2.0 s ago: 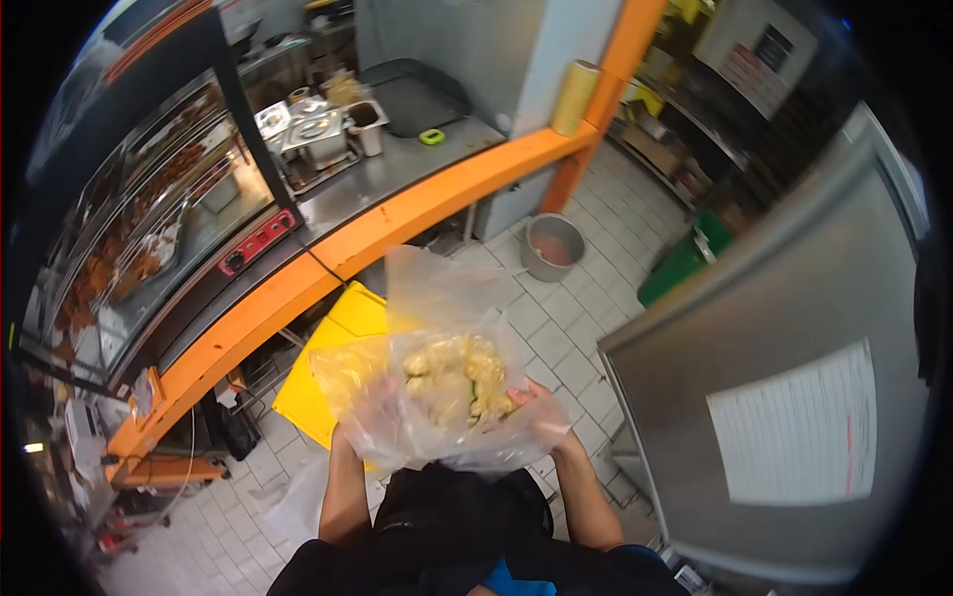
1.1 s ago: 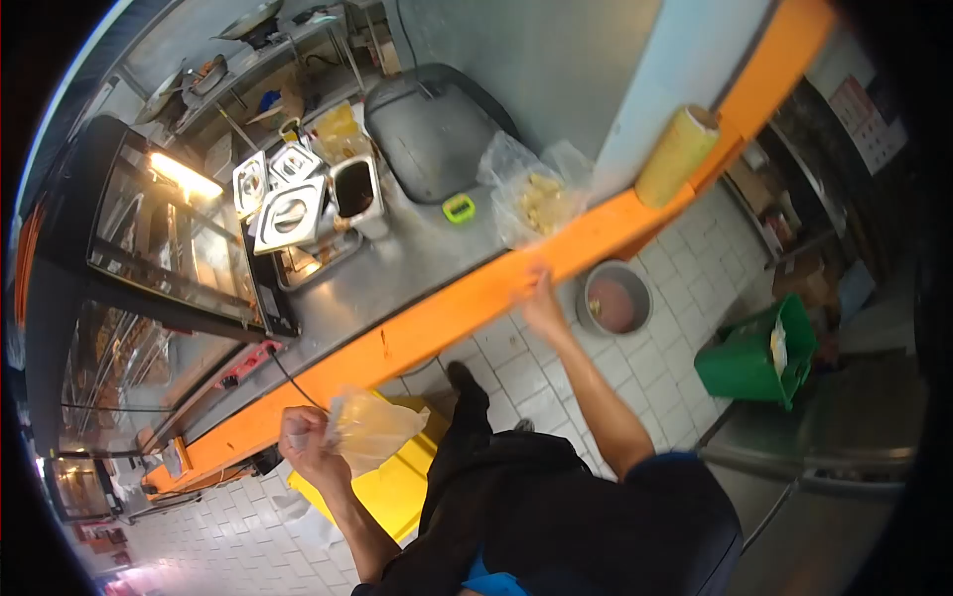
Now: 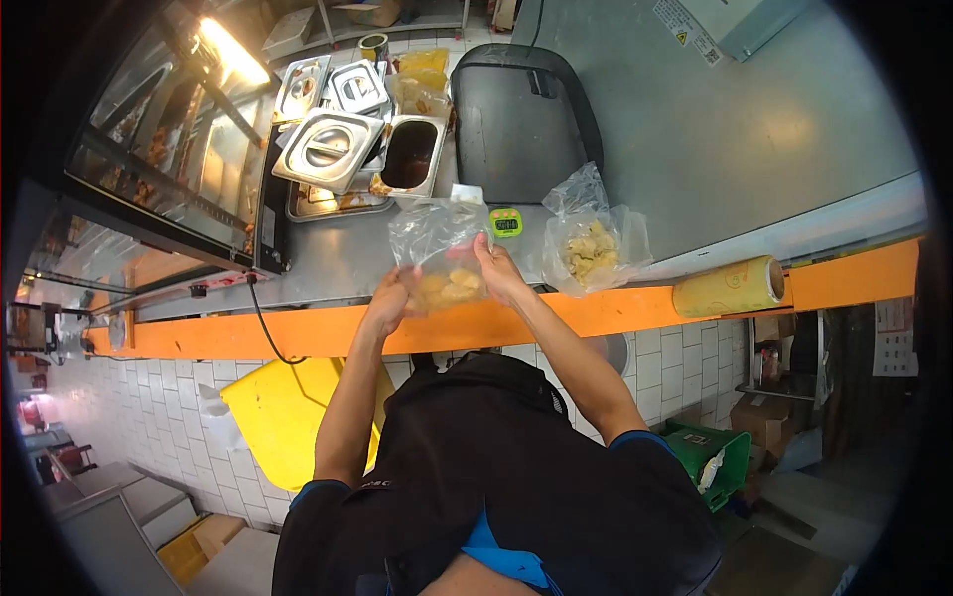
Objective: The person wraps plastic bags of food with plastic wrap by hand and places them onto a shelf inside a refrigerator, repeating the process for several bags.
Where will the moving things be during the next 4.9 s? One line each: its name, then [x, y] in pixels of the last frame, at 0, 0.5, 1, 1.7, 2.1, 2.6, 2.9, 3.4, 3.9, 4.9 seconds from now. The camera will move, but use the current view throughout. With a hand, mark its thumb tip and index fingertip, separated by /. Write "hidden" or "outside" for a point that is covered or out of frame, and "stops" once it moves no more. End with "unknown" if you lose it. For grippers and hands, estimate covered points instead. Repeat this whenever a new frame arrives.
small labelled bag of nuggets: [444, 271] [444, 280] [538, 317] [589, 343] [668, 361] [655, 325] [647, 328] [574, 317] [435, 254] [432, 256]
yellow roll of plastic wrap: [727, 288] [727, 288] [727, 288] [727, 288] [727, 288] [727, 288] [727, 288] [727, 288] [733, 342] [453, 321]
left hand: [412, 259]/[415, 263] [411, 274]/[410, 260] [519, 299]/[516, 295] [554, 347]/[553, 352] [646, 403]/[634, 406] [680, 377]/[605, 322] [633, 323]/[594, 300] [568, 320]/[536, 309] [424, 255]/[396, 256] [425, 266]/[393, 260]
right hand: [481, 227]/[452, 249] [481, 266]/[477, 276] [562, 290]/[566, 286] [613, 324]/[609, 314] [684, 353]/[684, 343] [670, 311]/[675, 315] [674, 318]/[678, 327] [770, 306]/[789, 297] [781, 320]/[777, 342] [423, 331]/[421, 307]

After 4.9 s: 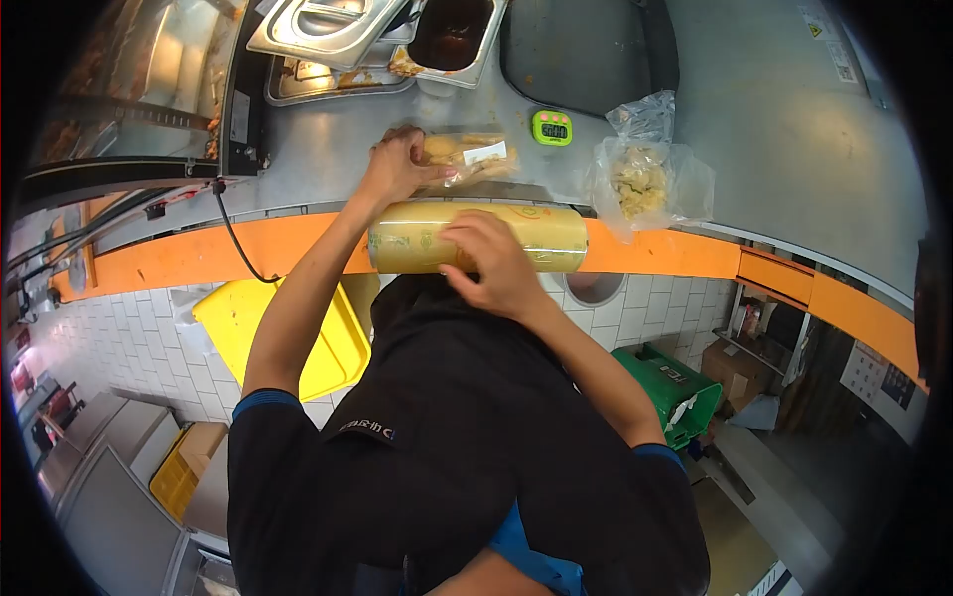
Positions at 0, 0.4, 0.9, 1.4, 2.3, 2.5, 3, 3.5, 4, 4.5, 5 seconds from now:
left hand: [451, 168]/[410, 157] [450, 170]/[410, 160] [449, 170]/[411, 159] [450, 171]/[408, 159] [450, 170]/[412, 156] [450, 171]/[412, 158] [449, 172]/[412, 159] [439, 172]/[411, 156] [391, 230]/[399, 191] [399, 214]/[399, 210] [412, 231]/[420, 202]
right hand: [452, 262]/[453, 232] [389, 266]/[392, 243] [387, 265]/[388, 242] [391, 256]/[390, 239] [395, 232]/[397, 227] [393, 240]/[393, 233] [393, 233]/[394, 224] [389, 236]/[391, 230] [398, 216]/[402, 215] [405, 226]/[414, 206] [455, 206]/[460, 202]

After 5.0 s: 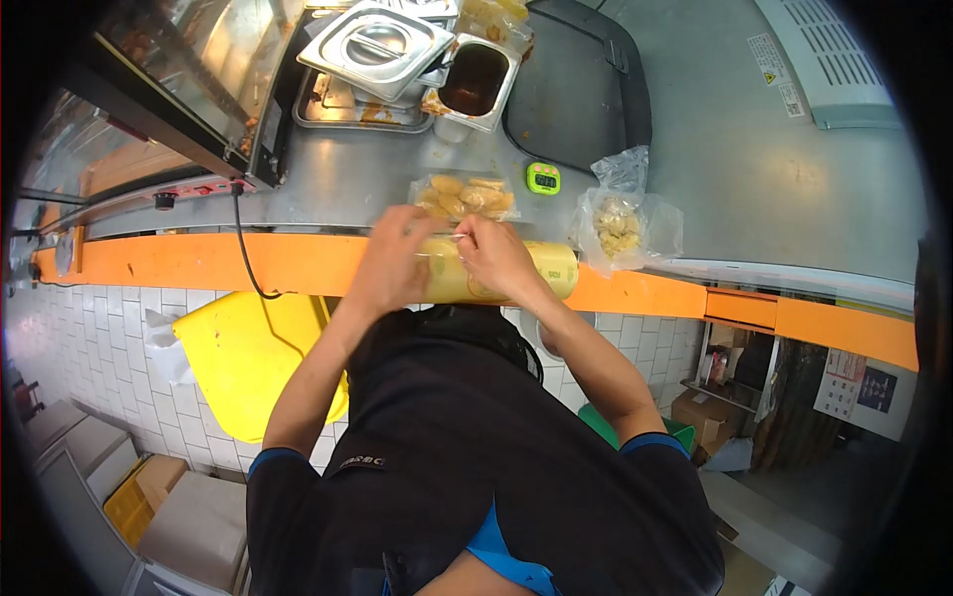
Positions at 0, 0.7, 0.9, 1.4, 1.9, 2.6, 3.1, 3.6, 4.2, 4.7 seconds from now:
small labelled bag of nuggets: [465, 198] [465, 198] [465, 198] [465, 198] [465, 198] [465, 198] [465, 198] [483, 210] [494, 214] [513, 249]
yellow roll of plastic wrap: [484, 271] [485, 285] [474, 278] [469, 276] [463, 275] [484, 292] [453, 251] [453, 264] [441, 279] [441, 279]
left hand: [428, 251]/[440, 224] [480, 252]/[484, 238] [502, 255]/[502, 237] unknown
right hand: [466, 234]/[470, 232] [509, 244]/[512, 246] [534, 239]/[540, 230] unknown

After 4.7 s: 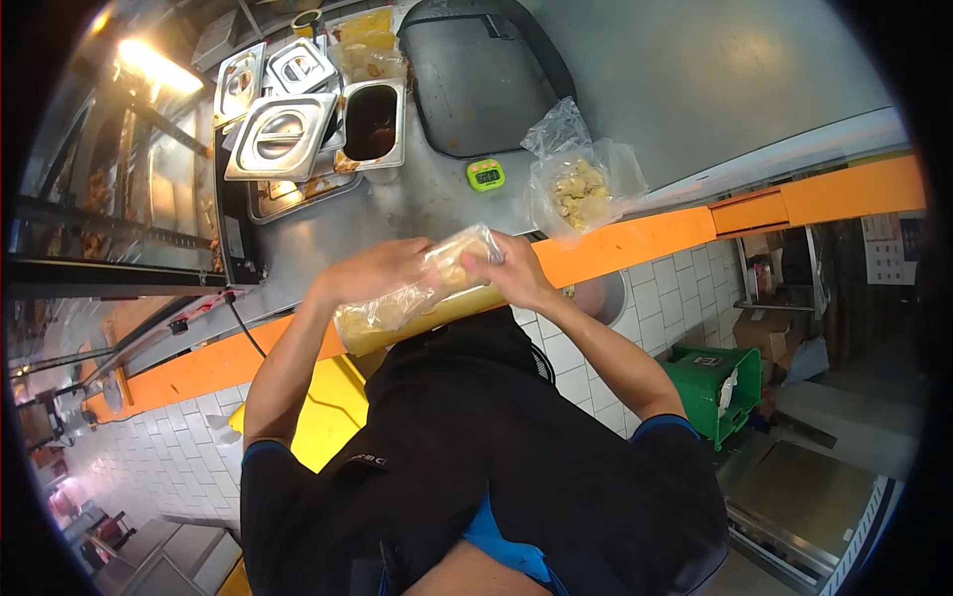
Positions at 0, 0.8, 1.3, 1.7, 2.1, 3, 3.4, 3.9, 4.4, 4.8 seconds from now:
clear bag of pale dumplings in a plastic tub: [578, 189] [578, 189] [578, 189] [578, 189] [578, 189] [578, 189] [578, 189] [578, 189] [575, 189] [452, 230]
small labelled bag of nuggets: [447, 264] [429, 249] [424, 242] [408, 256] [355, 287] [266, 389] [345, 329] [305, 242] stops
yellow roll of plastic wrap: [420, 308] [420, 308] [406, 325] [415, 316] [391, 311] [567, 261] [619, 267] [637, 264] [658, 287] [576, 286]
left hand: [446, 267]/[443, 261] [445, 298]/[411, 222] [432, 263]/[415, 238] [433, 264]/[424, 248] [354, 249]/[362, 236] [229, 338]/[247, 332] [338, 324]/[348, 296] [343, 265]/[335, 253] [541, 202]/[529, 189] [393, 258]/[381, 249]
right hand: [460, 254]/[467, 249] [422, 250]/[429, 247] [433, 254]/[437, 248] [464, 217]/[468, 218] [433, 265]/[452, 238] [617, 251]/[632, 242] [632, 264]/[663, 275] [652, 270]/[680, 279] [712, 290]/[715, 292] [635, 273]/[637, 266]

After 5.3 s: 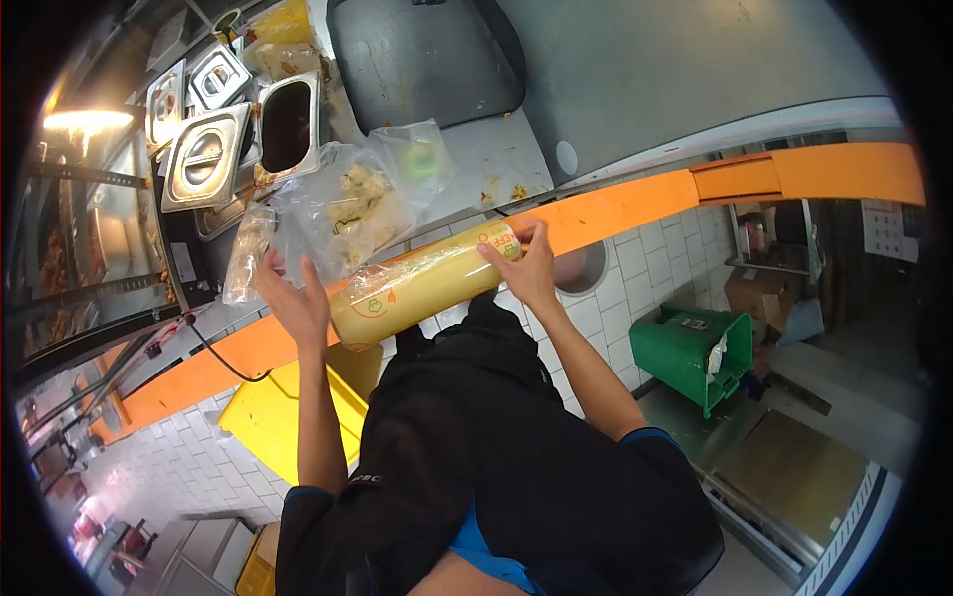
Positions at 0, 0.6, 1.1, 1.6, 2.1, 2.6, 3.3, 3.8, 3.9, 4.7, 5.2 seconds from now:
clear bag of pale dumplings in a plastic tub: [362, 204] [362, 204] [362, 204] [349, 217] [351, 210] [358, 217] [351, 216] [360, 219] [359, 218] [372, 206] [386, 200]
left hand: [310, 255]/[288, 245] [409, 278]/[406, 274] [425, 267]/[424, 259] [358, 268]/[296, 255] [366, 246]/[347, 208] [334, 222]/[297, 212] [361, 244]/[352, 230] [340, 227]/[314, 202] [352, 231]/[324, 206] [371, 225]/[368, 214] [378, 228]/[375, 225]
right hand: [489, 238]/[505, 232] [496, 243]/[494, 247] [452, 167]/[450, 167] [362, 226]/[353, 216] [393, 237]/[367, 223] [367, 207]/[340, 198] [367, 233]/[353, 222] [364, 205]/[366, 197] [362, 204]/[363, 199] [391, 227]/[389, 214] [402, 235]/[412, 236]

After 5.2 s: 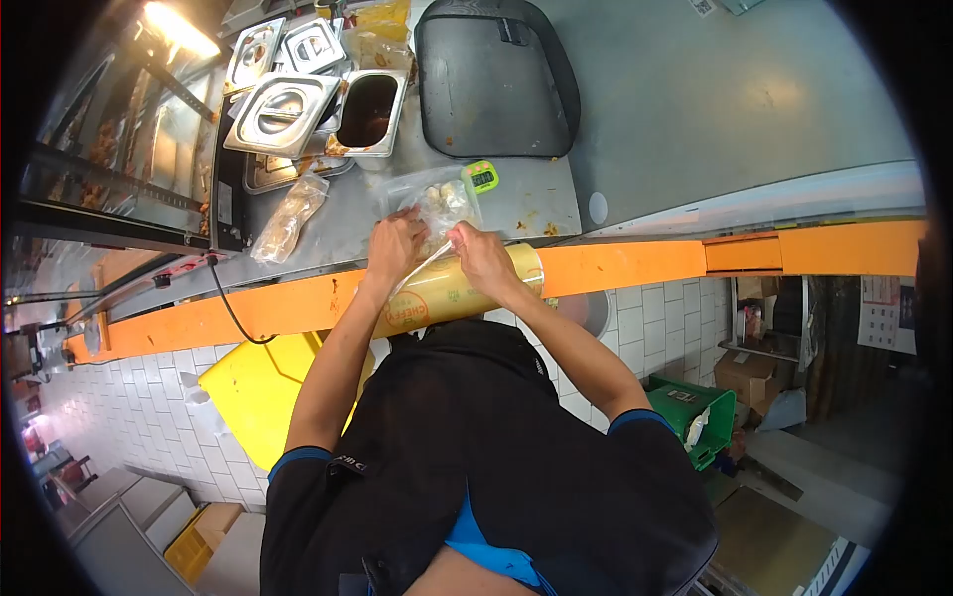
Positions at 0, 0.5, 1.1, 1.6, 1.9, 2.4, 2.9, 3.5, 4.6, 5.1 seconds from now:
clear bag of pale dumplings in a plastic tub: [435, 206] [453, 217] [445, 207] [450, 211] stops
yellow roll of plastic wrap: [454, 288] [451, 289] [434, 289] [441, 290] [441, 289] [435, 290] [436, 291] [441, 292] [446, 293] [451, 298]
left hand: [423, 227]/[421, 224] [443, 231]/[435, 222] [431, 255]/[439, 220] [417, 248]/[429, 236] [417, 248]/[428, 236] [422, 247]/[433, 237] [419, 249]/[435, 239] [428, 245]/[434, 237] [425, 256]/[426, 252] [426, 263]/[424, 259]
right hand: [450, 234]/[457, 239] [443, 227]/[452, 252] [470, 262]/[476, 258] [478, 267]/[491, 267] [515, 236]/[510, 251] [484, 262]/[494, 263] [503, 281]/[514, 274] [492, 288]/[511, 278] [527, 288]/[531, 276] [537, 272]/[537, 276]

